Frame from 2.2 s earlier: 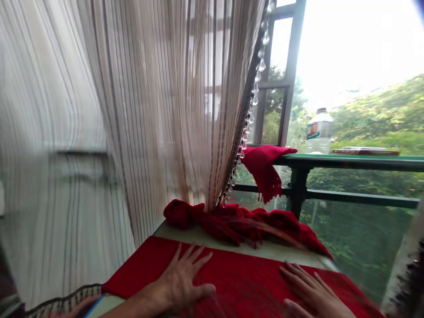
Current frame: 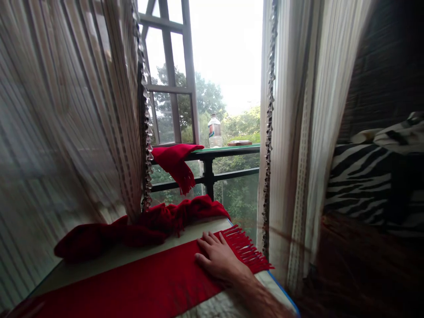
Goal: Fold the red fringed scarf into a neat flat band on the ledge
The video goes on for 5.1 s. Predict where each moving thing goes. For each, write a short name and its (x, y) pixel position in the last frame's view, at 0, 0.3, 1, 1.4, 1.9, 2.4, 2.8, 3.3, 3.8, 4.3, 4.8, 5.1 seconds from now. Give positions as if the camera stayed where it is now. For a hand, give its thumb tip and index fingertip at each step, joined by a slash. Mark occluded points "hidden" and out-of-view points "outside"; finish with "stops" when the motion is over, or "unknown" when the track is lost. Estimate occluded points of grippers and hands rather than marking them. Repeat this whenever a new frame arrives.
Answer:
red fringed scarf: (149, 283) (149, 286) (155, 288) (161, 282) (158, 285) (159, 283) (160, 285) (153, 288) (149, 291) (158, 287) (156, 287) (154, 288)
right hand: (194, 258)/(196, 241) (195, 259)/(196, 241) (199, 257)/(201, 239) (204, 250)/(205, 233) (204, 250)/(205, 233) (201, 253)/(199, 236) (195, 266)/(192, 243) (197, 258)/(199, 239) (202, 250)/(204, 235) (196, 253)/(198, 237) (205, 245)/(207, 235) (195, 256)/(194, 242)

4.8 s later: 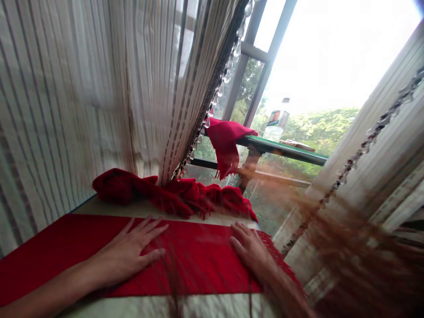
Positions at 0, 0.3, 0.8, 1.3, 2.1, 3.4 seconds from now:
right hand: (231, 238)/(231, 226) (222, 245)/(219, 228) (229, 238)/(228, 223) (239, 235)/(239, 224) unknown

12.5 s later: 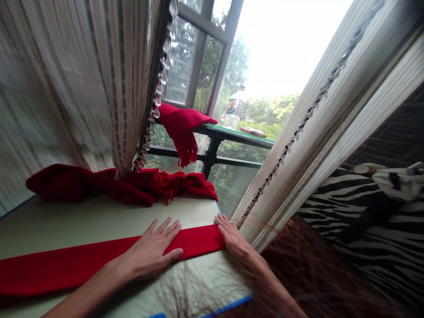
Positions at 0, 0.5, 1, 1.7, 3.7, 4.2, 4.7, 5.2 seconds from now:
red fringed scarf: (123, 256) (129, 254) (142, 247) (132, 246) (123, 260) (111, 265) (107, 268) (111, 268)
left hand: (181, 249)/(183, 226) (209, 225)/(213, 218) (188, 257)/(195, 238) (177, 245)/(187, 230) (123, 246)/(137, 227) (110, 226)/(114, 229) (97, 246)/(103, 244) (99, 251)/(103, 251)
right hand: (221, 226)/(217, 216) (228, 219)/(223, 209) (187, 237)/(188, 219) (186, 239)/(186, 219) (202, 232)/(199, 219) (149, 226)/(147, 220) (146, 234)/(140, 229) (137, 244)/(134, 240)

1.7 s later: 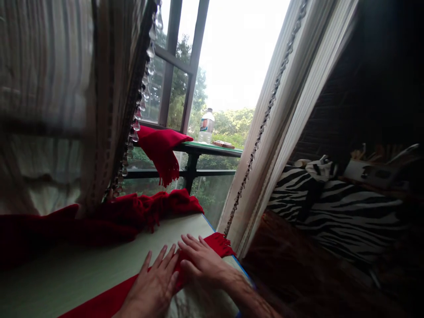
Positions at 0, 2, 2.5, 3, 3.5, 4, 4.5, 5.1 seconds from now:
red fringed scarf: (119, 298) outside outside outside outside outside (113, 316) outside
left hand: (174, 274)/(181, 254) (111, 300)/(124, 269) (85, 282)/(90, 285) (69, 316)/(76, 311) outside (80, 309)/(77, 317) (97, 300)/(113, 275) unknown
right hand: (184, 264)/(180, 241) (198, 251)/(192, 238) (138, 264)/(133, 257) (137, 274)/(127, 271) (128, 291)/(123, 288) (130, 287)/(124, 288) (134, 282)/(127, 277) (129, 288)/(124, 267)

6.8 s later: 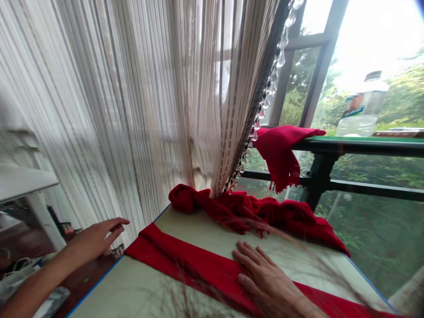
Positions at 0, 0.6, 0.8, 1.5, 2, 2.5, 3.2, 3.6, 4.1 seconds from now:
red fringed scarf: (225, 276) (226, 280) (224, 281) (246, 286) (236, 283) (238, 281) (224, 272) (227, 269) (220, 265)
left hand: (132, 228)/(132, 226) (176, 270)/(184, 277) (174, 278)/(184, 285) (243, 288)/(247, 251) (244, 196)/(249, 203) (250, 283)/(263, 250) (253, 303)/(258, 258) unknown

